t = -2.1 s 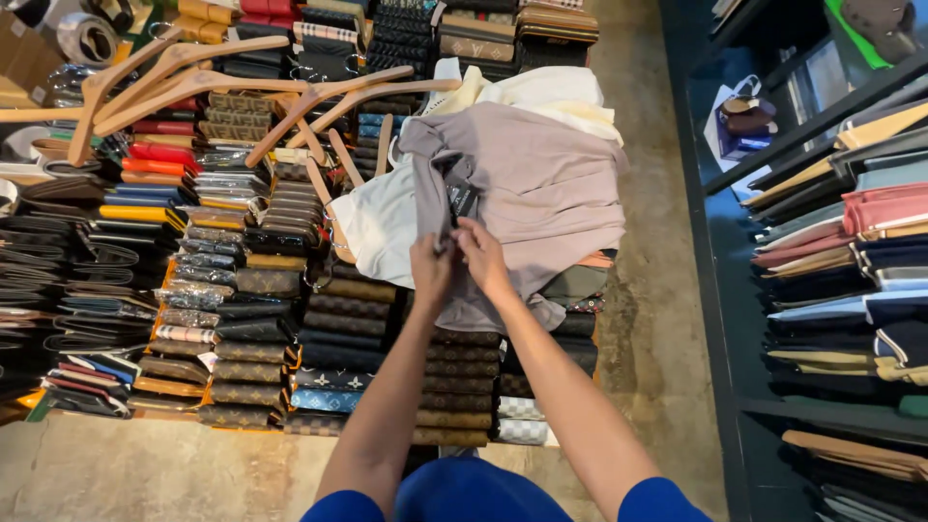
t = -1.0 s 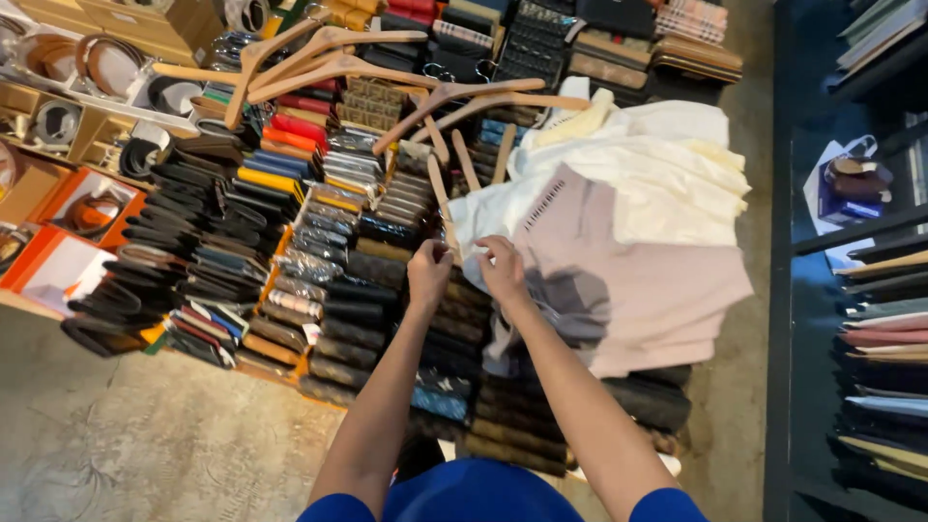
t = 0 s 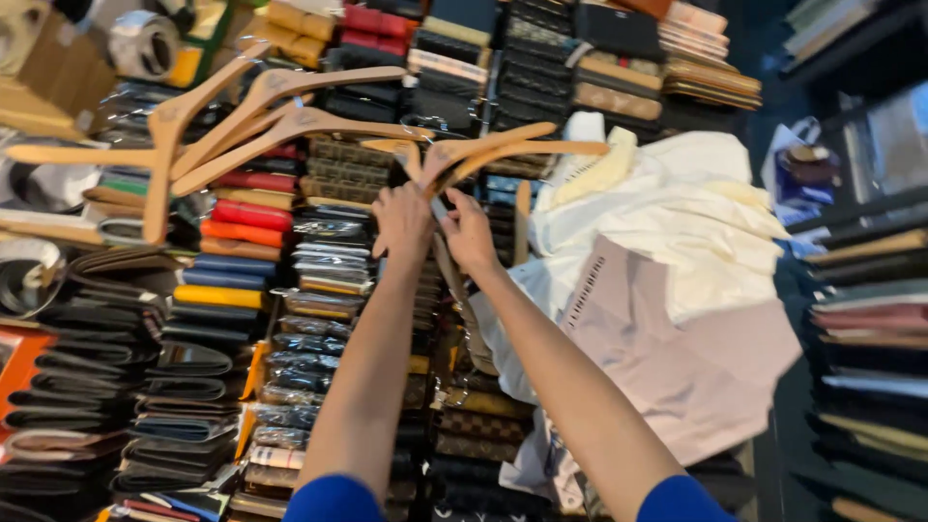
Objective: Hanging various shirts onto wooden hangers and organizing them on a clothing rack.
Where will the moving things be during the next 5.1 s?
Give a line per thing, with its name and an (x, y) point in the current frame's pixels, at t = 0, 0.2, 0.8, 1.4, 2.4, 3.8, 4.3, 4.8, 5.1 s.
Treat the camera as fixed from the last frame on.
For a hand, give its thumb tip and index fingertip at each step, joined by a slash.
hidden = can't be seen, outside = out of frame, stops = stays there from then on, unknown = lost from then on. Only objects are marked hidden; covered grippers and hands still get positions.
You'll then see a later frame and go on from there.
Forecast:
mauve polo shirt: (660, 355) (660, 355) (636, 357) (660, 363) (730, 406) (771, 430) (719, 465) (712, 442) (708, 453)
wooden hanger: (442, 155) (470, 160) (509, 378) (642, 441) (824, 459) outside outside outside outside
left hand: (418, 201)/(414, 200) (449, 239)/(437, 231) (507, 399)/(493, 384) (614, 428)/(586, 416) (779, 422)/(753, 376) (732, 452)/(722, 457) (687, 388)/(612, 320) (630, 397)/(630, 371) (634, 379)/(632, 364)
right hand: (447, 217)/(451, 190) (459, 206)/(489, 194) (540, 391)/(533, 375) (683, 388)/(656, 371) (860, 437)/(873, 407) outside (917, 457)/(919, 441) outside outside

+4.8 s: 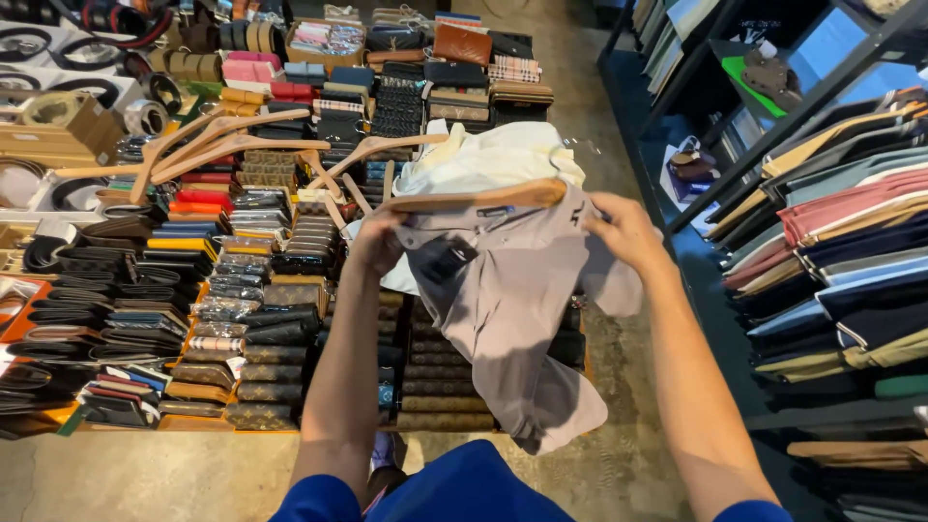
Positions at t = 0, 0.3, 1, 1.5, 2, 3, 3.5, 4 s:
mauve polo shirt: (515, 297) (517, 309) (503, 358) outside outside outside outside outside
wooden hanger: (534, 194) (530, 211) (506, 227) (373, 387) (306, 454) (338, 419) (343, 429) (379, 403)
left hand: (402, 223)/(400, 209) (402, 213)/(399, 204) (379, 289)/(366, 262) outside outside (381, 496)/(361, 471) outside (304, 487)/(285, 475)
right hand: (583, 225)/(582, 211) (590, 245)/(589, 233) (571, 269)/(570, 249) (490, 504)/(479, 458) (388, 472)/(392, 472) (380, 486)/(355, 445) (379, 504)/(359, 461) (411, 464)/(400, 416)

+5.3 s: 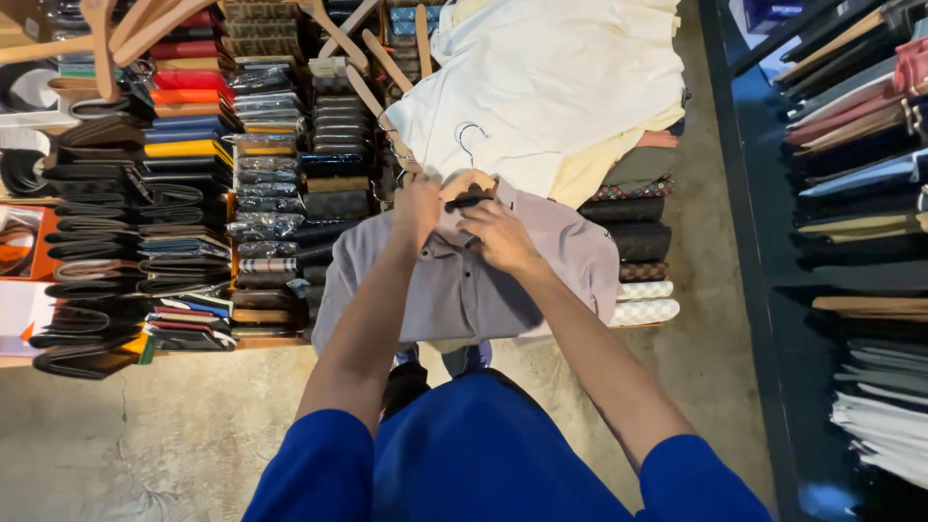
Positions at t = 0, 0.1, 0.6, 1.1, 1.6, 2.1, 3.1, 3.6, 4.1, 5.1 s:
left hand: (439, 202)/(438, 192) (457, 214)/(449, 200) (462, 249)/(458, 251) (478, 252)/(470, 236) (475, 251)/(468, 235) (476, 248)/(470, 231) (464, 247)/(468, 246) (459, 250)/(468, 236) (473, 251)/(462, 237) (476, 251)/(463, 238)
right hand: (473, 247)/(463, 228) (477, 252)/(469, 236) (484, 260)/(480, 250) (488, 253)/(481, 252) (471, 265)/(475, 238) (476, 256)/(478, 234) (480, 255)/(478, 254) (478, 256)/(478, 246) (476, 262)/(475, 227) (480, 262)/(474, 234)

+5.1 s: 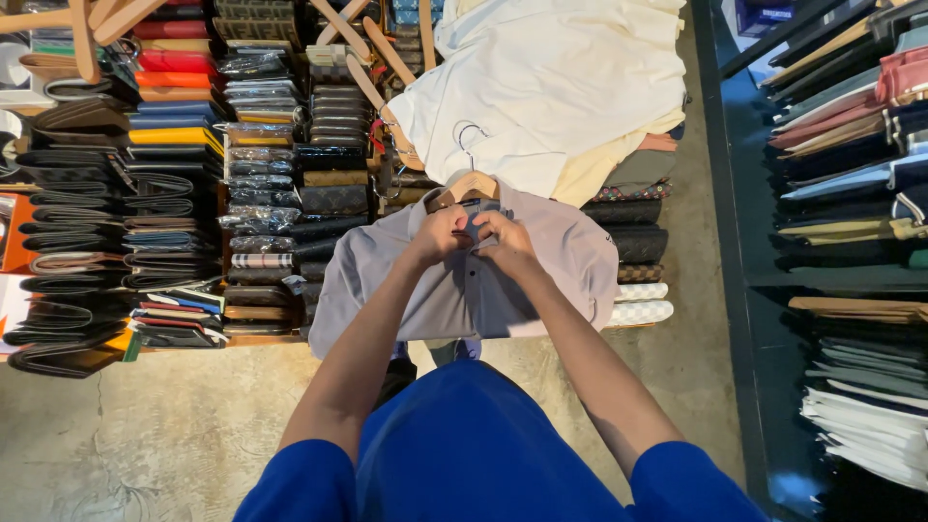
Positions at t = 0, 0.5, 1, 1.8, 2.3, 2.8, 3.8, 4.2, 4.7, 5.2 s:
left hand: (474, 243)/(462, 230) (480, 255)/(463, 230) (487, 254)/(464, 233) (459, 248)/(445, 231) (469, 242)/(452, 228) (458, 227)/(454, 221) (471, 253)/(457, 230) (467, 246)/(460, 233) (435, 227)/(447, 231) (459, 226)/(458, 221)
right hand: (479, 255)/(474, 226) (473, 254)/(469, 227) (488, 243)/(471, 227) (471, 248)/(471, 246) (476, 252)/(477, 249) (476, 248)/(471, 247) (464, 253)/(463, 228) (479, 243)/(468, 237) (494, 231)/(488, 229) (493, 231)/(494, 228)

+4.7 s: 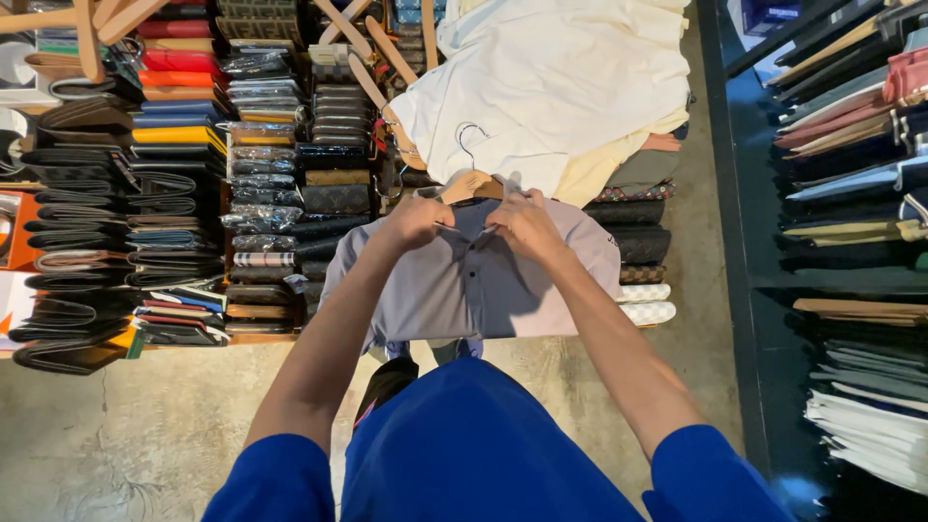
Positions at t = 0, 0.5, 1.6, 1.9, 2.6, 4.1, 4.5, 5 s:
left hand: (439, 225)/(451, 228) (463, 224)/(461, 218) (472, 220)/(459, 203) (474, 221)/(464, 207) (476, 224)/(464, 214) (478, 230)/(472, 219) (478, 228)/(475, 220) (462, 209)/(457, 191)
right hand: (498, 229)/(492, 227) (497, 229)/(498, 226) (487, 227)/(488, 217) (488, 228)/(488, 216) (491, 232)/(490, 223) (483, 234)/(478, 214) (492, 226)/(483, 214) (483, 232)/(486, 206)

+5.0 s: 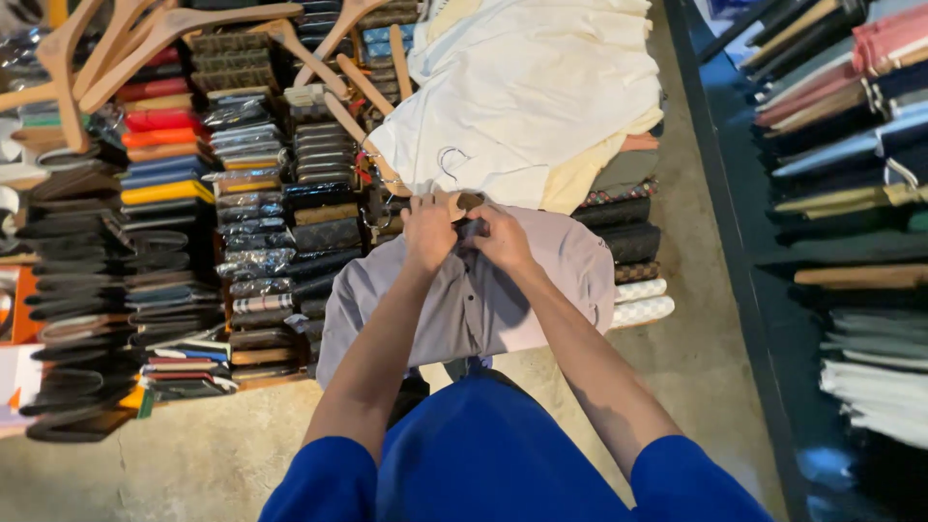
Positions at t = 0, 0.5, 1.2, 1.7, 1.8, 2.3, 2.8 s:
mauve polo shirt: (470, 294) (519, 320) (806, 455) (864, 426) (882, 413) outside outside
wooden hanger: (465, 203) (551, 240) (884, 398) outside outside outside outside
left hand: (448, 224)/(441, 207) (529, 255)/(537, 237) (837, 432)/(803, 406) outside/(912, 386) outside outside outside
right hand: (471, 244)/(471, 219) (543, 258)/(574, 207) (901, 425)/outside (897, 427)/(908, 405) (902, 415)/(919, 399) outside outside

